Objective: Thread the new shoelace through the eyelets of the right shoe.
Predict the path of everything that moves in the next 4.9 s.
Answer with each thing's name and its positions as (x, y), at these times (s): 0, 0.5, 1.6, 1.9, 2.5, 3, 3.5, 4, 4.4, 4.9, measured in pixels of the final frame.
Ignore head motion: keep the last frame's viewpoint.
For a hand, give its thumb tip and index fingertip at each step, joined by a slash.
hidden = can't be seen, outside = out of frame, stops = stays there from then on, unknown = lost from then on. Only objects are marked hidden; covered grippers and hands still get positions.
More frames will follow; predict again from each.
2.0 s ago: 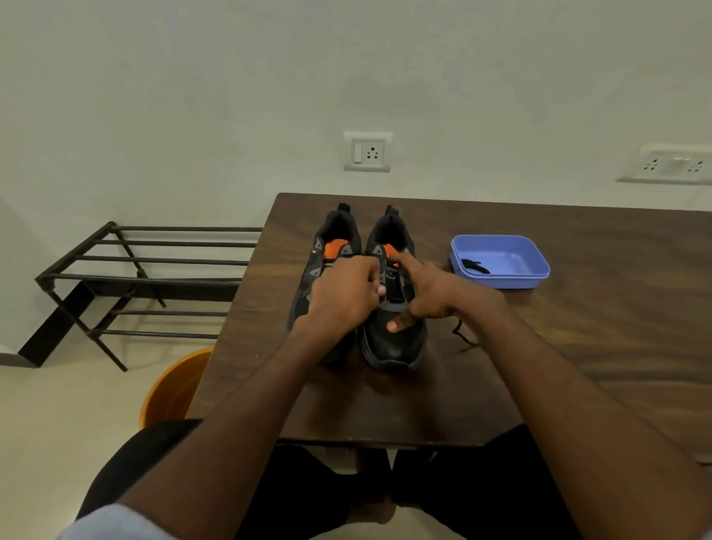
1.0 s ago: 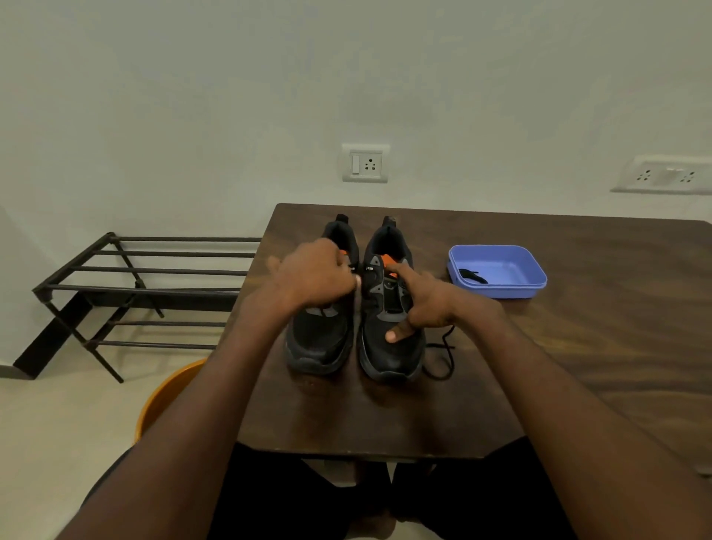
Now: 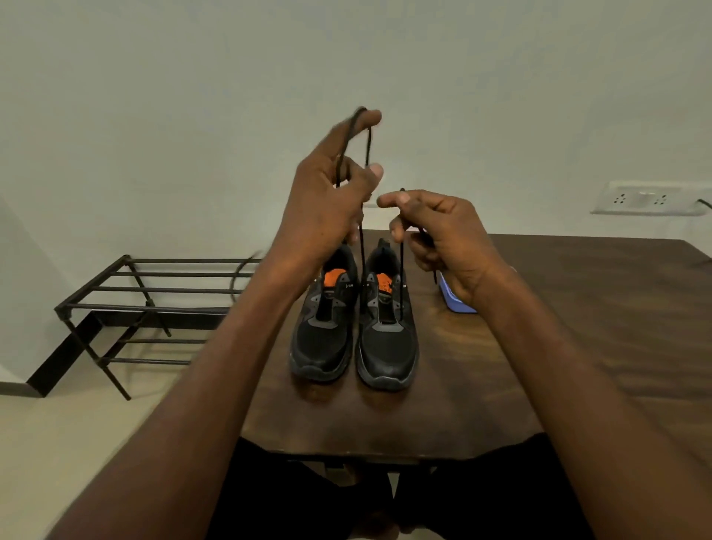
black shoelace: (365, 212) (365, 319) (408, 322) (401, 324) (382, 238) (414, 303) (406, 315) (415, 299) (412, 307) (411, 321)
left hand: (371, 169)/(377, 119) (336, 276)/(315, 271) (372, 325)/(392, 287) (375, 308)/(378, 303) (383, 193)/(388, 165) (348, 250)/(328, 263) (388, 329)/(372, 317) (393, 265)/(396, 287) (376, 275)/(384, 277) (376, 275)/(374, 280)
right hand: (402, 195)/(381, 202) (400, 317)/(412, 316) (409, 314)/(415, 295) (404, 324)/(409, 325) (400, 204)/(379, 222) (412, 274)/(411, 278) (402, 315)/(409, 321) (413, 267)/(409, 269) (448, 290)/(472, 274) (388, 278)/(382, 286)

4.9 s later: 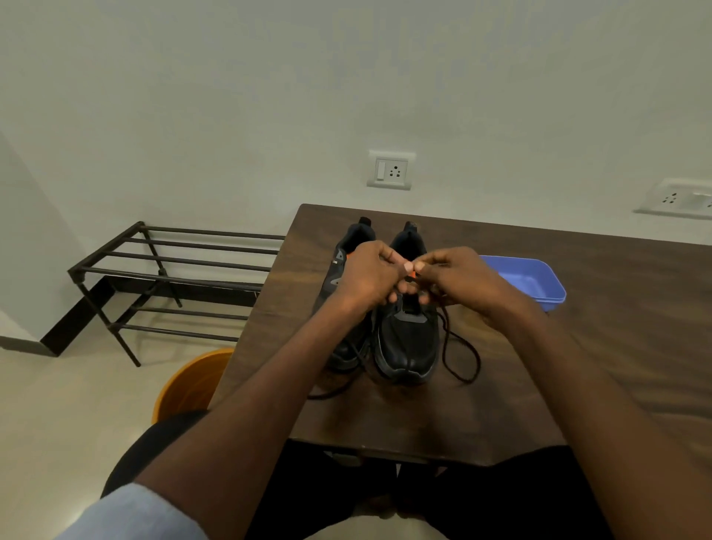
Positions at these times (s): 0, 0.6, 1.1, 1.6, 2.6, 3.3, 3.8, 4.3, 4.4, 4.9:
black shoelace: (441, 314) (447, 331) (441, 332) (442, 331) (399, 303) (394, 293) (379, 268) (381, 268) (378, 282) (384, 291)
left hand: (406, 262)/(403, 267) (387, 296)/(410, 284) (387, 294)/(408, 281) (382, 290)/(399, 287) (379, 293)/(387, 285) (374, 235)/(381, 236) (368, 222)/(373, 233) (369, 227)/(377, 230) (381, 239)/(381, 238) (379, 272)/(386, 283)
right hand: (419, 266)/(411, 274) (421, 310)/(415, 308) (422, 289)/(411, 289) (413, 295)/(406, 295) (402, 298)/(396, 301) (415, 310)/(407, 276) (419, 313)/(405, 272) (416, 315)/(409, 287) (416, 315)/(408, 286) (424, 324)/(410, 290)

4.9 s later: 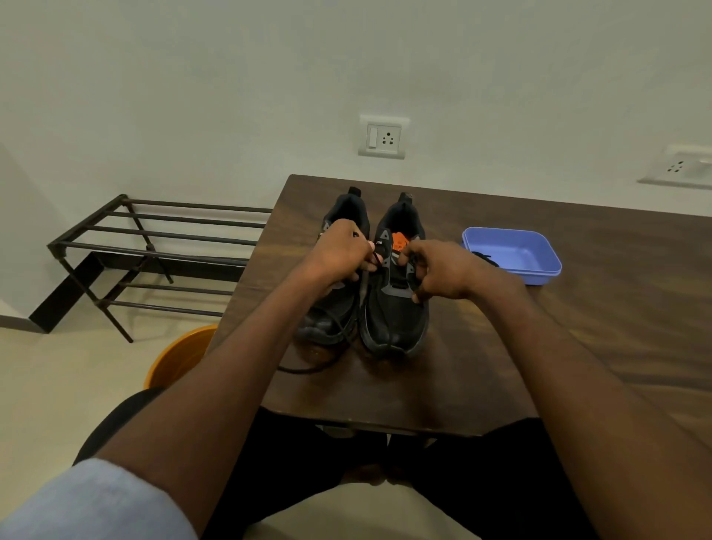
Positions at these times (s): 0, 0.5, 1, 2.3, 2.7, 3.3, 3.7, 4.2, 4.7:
black shoelace: (373, 263) (344, 322) (344, 311) (419, 269) (407, 257) (410, 259) (411, 252) (406, 262) (411, 267)
left hand: (367, 244)/(374, 255) (355, 243)/(356, 251) (338, 264)/(342, 251) (411, 262)/(411, 259) (360, 264)/(353, 253) (396, 262)/(392, 248) (397, 262)/(403, 265) (385, 250)/(388, 264) (401, 264)/(405, 264)
right hand: (414, 298)/(400, 262) (369, 301)/(389, 287) (382, 281)/(381, 285) (409, 239)/(412, 242) (440, 251)/(441, 254) (440, 246)/(429, 250) (424, 241)/(425, 242) (420, 238)/(416, 249) (412, 258)/(424, 264)

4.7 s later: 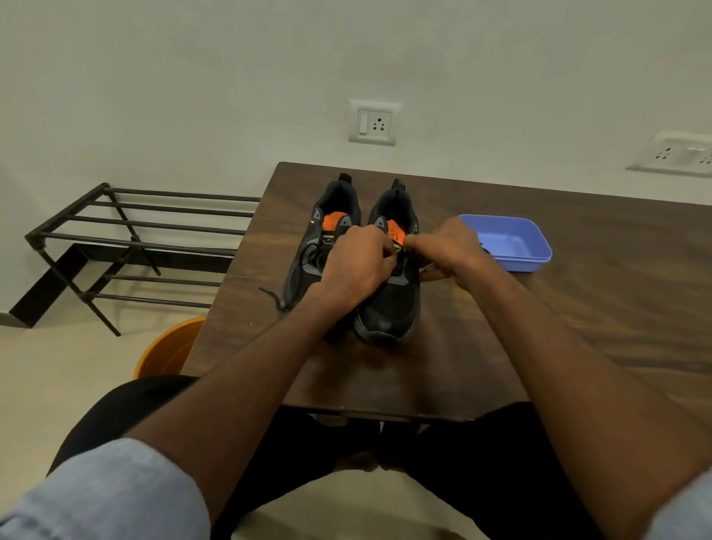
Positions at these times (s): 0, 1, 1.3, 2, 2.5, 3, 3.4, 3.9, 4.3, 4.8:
black shoelace: (403, 254) (399, 258) (403, 268) (397, 264) (391, 260) (417, 262) (427, 247) (426, 259) (406, 257) (421, 271)
left hand: (393, 251)/(397, 251) (388, 261)/(384, 261) (384, 260)/(393, 247) (364, 252)/(383, 254) (367, 246)/(384, 249) (369, 248)/(384, 248) (368, 249)/(384, 249) (371, 250)/(384, 249) (380, 249)/(391, 236) (369, 249)/(381, 228)
right hand: (404, 245)/(416, 251) (404, 253)/(411, 255) (406, 264)/(411, 263) (402, 266)/(409, 270) (397, 264)/(408, 267) (413, 248)/(423, 247) (460, 215)/(467, 205) (438, 238)/(443, 239) (404, 248)/(411, 258) (416, 258)/(409, 264)

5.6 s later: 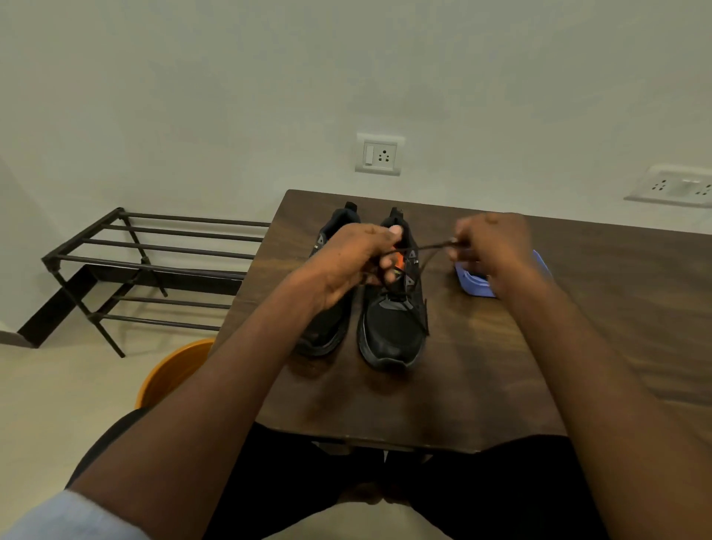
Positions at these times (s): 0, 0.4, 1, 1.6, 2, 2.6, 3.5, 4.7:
black shoelace: (412, 262) (408, 285) (425, 282) (409, 277) (394, 279) (386, 281) stops
left hand: (395, 232)/(401, 245) (398, 226)/(395, 229) (381, 241)/(387, 246) (371, 246)/(386, 245) (372, 275)/(393, 260) (373, 275)/(392, 255) (375, 274)/(372, 282) (375, 277)/(376, 280)
right hand: (462, 233)/(459, 232) (406, 245)/(405, 251) (423, 265)/(416, 258) (406, 254)/(401, 260) (403, 273)/(398, 272) (394, 279)/(384, 278) (404, 301)/(396, 266) (399, 300)/(391, 269)

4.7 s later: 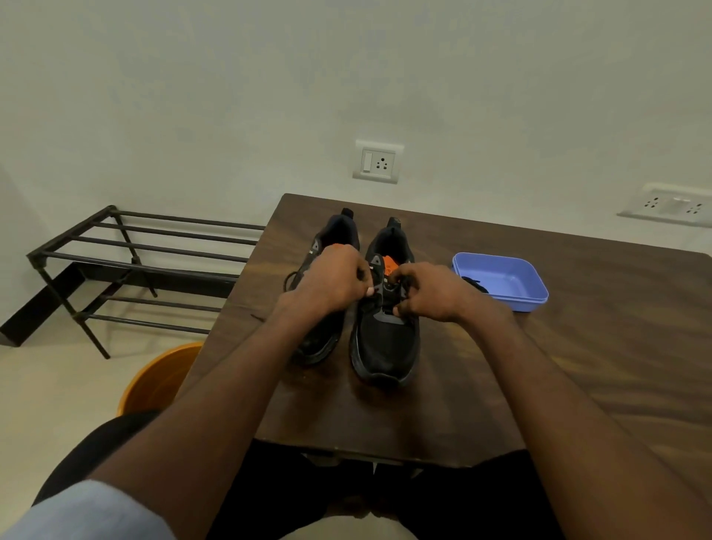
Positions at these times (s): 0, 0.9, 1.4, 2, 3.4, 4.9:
black shoelace: (383, 292) (385, 291) (360, 291) (380, 281) (398, 287) (395, 289)
left hand: (370, 285)/(371, 288) (374, 283)/(373, 289) (353, 280)/(355, 289) (359, 246)/(362, 245) (398, 270)/(400, 268) (389, 287)/(387, 283)
right hand: (394, 309)/(386, 277) (397, 310)/(401, 289) (362, 308)/(358, 296) (411, 229)/(411, 223) (415, 264)/(408, 263) (396, 278)/(405, 284)

